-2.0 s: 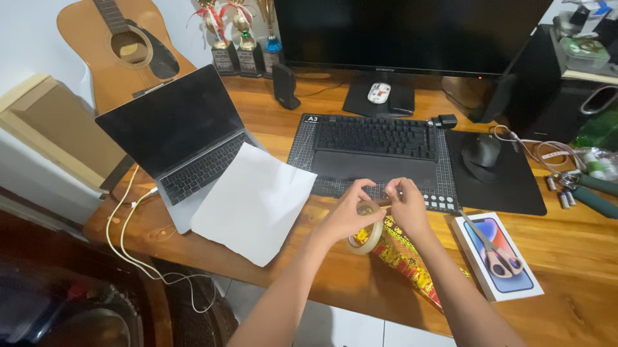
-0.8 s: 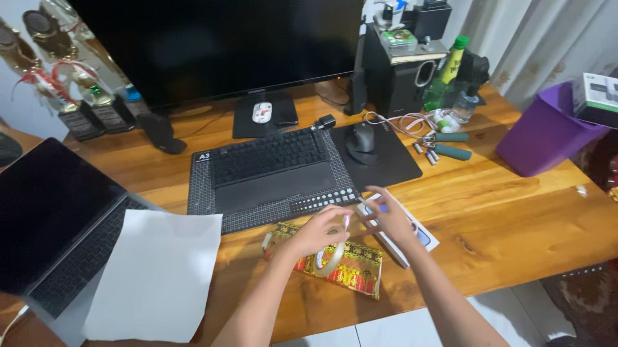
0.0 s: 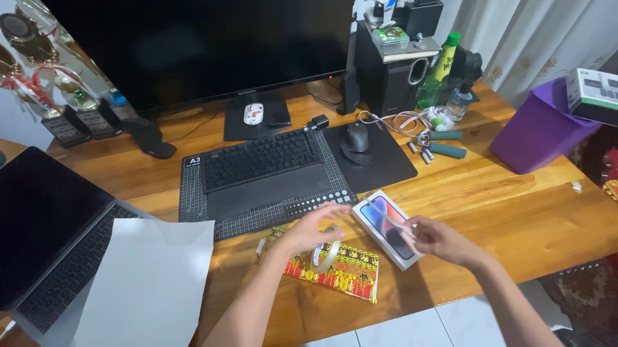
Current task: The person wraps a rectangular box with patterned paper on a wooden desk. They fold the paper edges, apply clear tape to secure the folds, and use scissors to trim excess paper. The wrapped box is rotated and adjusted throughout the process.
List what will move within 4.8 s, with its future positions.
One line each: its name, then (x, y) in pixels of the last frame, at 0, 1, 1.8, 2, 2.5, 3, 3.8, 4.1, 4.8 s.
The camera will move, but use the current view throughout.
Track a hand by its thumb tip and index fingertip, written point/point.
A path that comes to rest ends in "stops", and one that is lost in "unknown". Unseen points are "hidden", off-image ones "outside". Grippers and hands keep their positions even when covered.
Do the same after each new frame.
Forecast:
box wrapped in patterned paper: (326, 264) (326, 264) (326, 264) (326, 264) (326, 264) (326, 264) (306, 262) (304, 263) (299, 248)
roll of clear tape: (325, 251) (328, 250) (325, 254) (323, 254) (307, 258) (274, 273) (205, 307) stops
pink-handled scissors: (398, 227) (378, 242) (399, 222) (400, 227) stops
strip of clear tape: hidden hidden (341, 211) (340, 212) (344, 219) (329, 228) hidden hidden hidden
left hand: (346, 237)/(351, 212) (346, 238)/(354, 210) (343, 245)/(343, 198) (345, 248)/(344, 197) (332, 262)/(340, 210) (302, 276)/(317, 225) (254, 260)/(246, 257) (252, 256)/(268, 251) (265, 241)/(260, 210)
right hand: (408, 245)/(399, 228) (390, 259)/(374, 243) (411, 236)/(405, 221) (365, 215)/(363, 212) (347, 225)/(342, 226) (338, 237)/(335, 236) (293, 296)/(291, 238) (290, 299)/(295, 240) (282, 285)/(312, 225)

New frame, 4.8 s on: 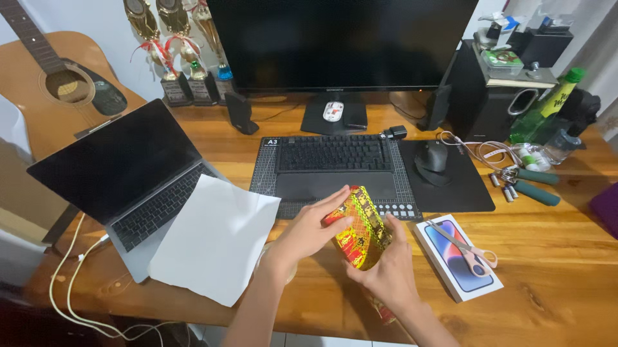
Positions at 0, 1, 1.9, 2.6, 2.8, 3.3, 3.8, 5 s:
box wrapped in patterned paper: (363, 239) (374, 241) (356, 226) (361, 228) (363, 226) (365, 233) (386, 254) (370, 262)
strip of clear tape: hidden hidden hidden (436, 224) (435, 225) (439, 198) (444, 160) hidden
left hand: (348, 219)/(348, 190) (365, 206)/(375, 192) (304, 197)/(303, 185) (316, 200)/(314, 184) (317, 199)/(314, 182) (344, 196)/(348, 175) (377, 217)/(387, 193) (339, 211)/(349, 214)
right hand: (347, 266)/(391, 217) (347, 260)/(408, 225) (410, 251)/(450, 239) (394, 248)/(449, 235) (397, 247)/(448, 232) (417, 233)/(448, 215) (392, 201)/(442, 164) (398, 226)/(420, 206)

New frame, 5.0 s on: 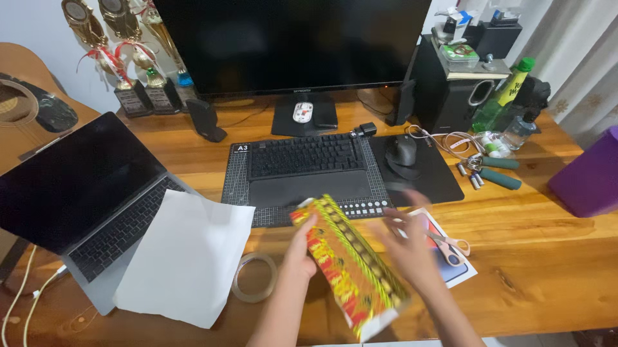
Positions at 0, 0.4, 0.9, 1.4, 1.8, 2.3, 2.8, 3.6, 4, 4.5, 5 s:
box wrapped in patterned paper: (350, 265) (338, 241) (342, 238) (343, 248) (334, 265) (339, 267) (340, 260) (344, 270) (343, 270) (343, 250) (347, 245)
strip of clear tape: hidden hidden hidden hidden hidden (352, 169) (365, 166) (355, 178) (355, 186) (352, 184) (354, 195)
left hand: (315, 216)/(326, 218) (296, 205)/(305, 202) (305, 208)/(301, 204) (296, 206)/(305, 204) (322, 217)/(310, 205) (343, 223)/(328, 197) (343, 220)/(331, 203) (342, 225)/(331, 207) (343, 223)/(332, 208) (350, 216)/(340, 200) (355, 221)/(344, 201)
right hand: (374, 227)/(393, 205) (376, 263)/(421, 244) (367, 257)/(419, 243) (369, 275)/(419, 259) (394, 254)/(429, 228) (343, 206)/(361, 168) (359, 200)/(371, 165) (354, 206)/(360, 176) (350, 212)/(358, 185) (367, 195)/(365, 198) (364, 201)/(368, 205)

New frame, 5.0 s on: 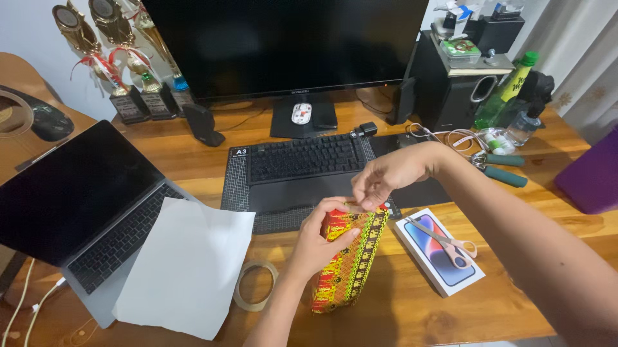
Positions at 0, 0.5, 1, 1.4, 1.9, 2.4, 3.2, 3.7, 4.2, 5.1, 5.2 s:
box wrapped in patterned paper: (350, 258) (350, 258) (351, 257) (352, 256) (353, 254) (354, 252) (358, 253) (352, 259) (358, 266) (359, 247) (352, 230)
strip of clear tape: (355, 204) (356, 210) (358, 213) (360, 214) (368, 219) (373, 218) (371, 220) hidden hidden hidden hidden
left hand: (357, 232)/(345, 211) (359, 232)/(347, 212) (361, 232)/(348, 211) (361, 231)/(349, 208) (363, 231)/(352, 210) (367, 230)/(356, 211) (366, 231)/(358, 213) (359, 226)/(351, 207) (363, 228)/(354, 207) (306, 208)/(297, 206) (300, 214)/(301, 214)
right hand: (366, 212)/(370, 214) (365, 215)/(366, 216) (358, 215)/(368, 217) (356, 216)/(370, 215) (361, 216)/(375, 213) (371, 213)/(379, 217) (371, 212)/(394, 209) (364, 201)/(354, 184) (369, 220)/(370, 206) (443, 213)/(433, 205) (446, 233)/(426, 223)

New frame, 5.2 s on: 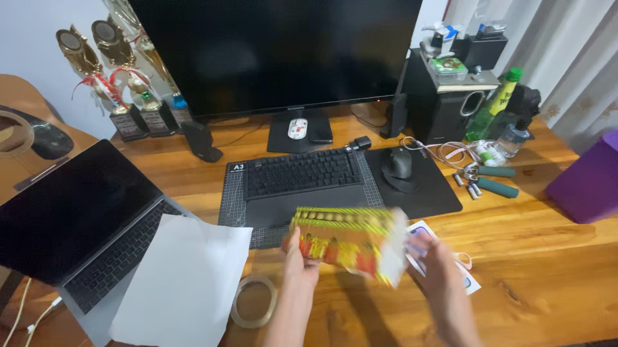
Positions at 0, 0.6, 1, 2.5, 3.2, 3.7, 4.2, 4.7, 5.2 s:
box wrapped in patterned paper: (348, 243) (365, 242) (357, 258) (353, 264) (357, 256) (365, 271) (366, 273) (369, 269) (369, 254)
left hand: (297, 228)/(297, 228) (326, 258)/(298, 236) (344, 277)/(337, 254) (348, 262)/(339, 234) (359, 255)/(351, 217) (374, 255)/(373, 251) (376, 253)/(373, 246) (379, 245)/(377, 239) (354, 237)/(353, 220)
right hand: (439, 244)/(419, 234) (364, 262)/(364, 241) (361, 279)/(360, 227) (339, 261)/(332, 243) (378, 259)/(380, 226) (393, 249)/(390, 234) (385, 242)/(385, 237) (388, 256)/(387, 232) (397, 242)/(396, 231)

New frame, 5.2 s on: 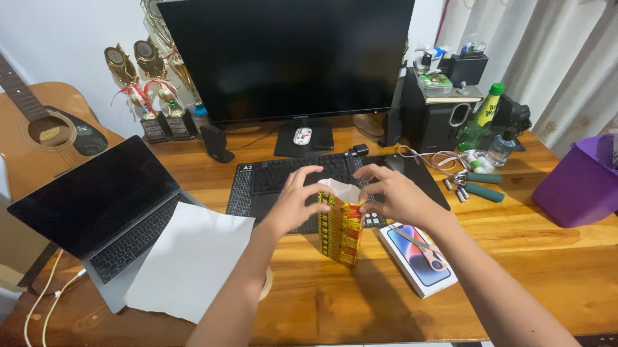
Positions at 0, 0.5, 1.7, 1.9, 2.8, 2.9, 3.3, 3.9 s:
box wrapped in patterned paper: (341, 224) (346, 222) (327, 219) (330, 222) (332, 227) (338, 226) (339, 233) (336, 237)
left hand: (329, 210)/(330, 197) (333, 195)/(327, 186) (313, 196)/(316, 200) (313, 198)/(318, 202) (321, 209)/(319, 204) (330, 216)/(327, 203) (330, 226)/(330, 211) (327, 225)/(328, 220)
right hand: (363, 213)/(363, 204) (372, 198)/(368, 193) (345, 250)/(352, 219) (341, 281)/(348, 225) (354, 229)/(359, 206) (351, 220)/(355, 197) (347, 237)/(349, 214) (353, 223)/(351, 220)

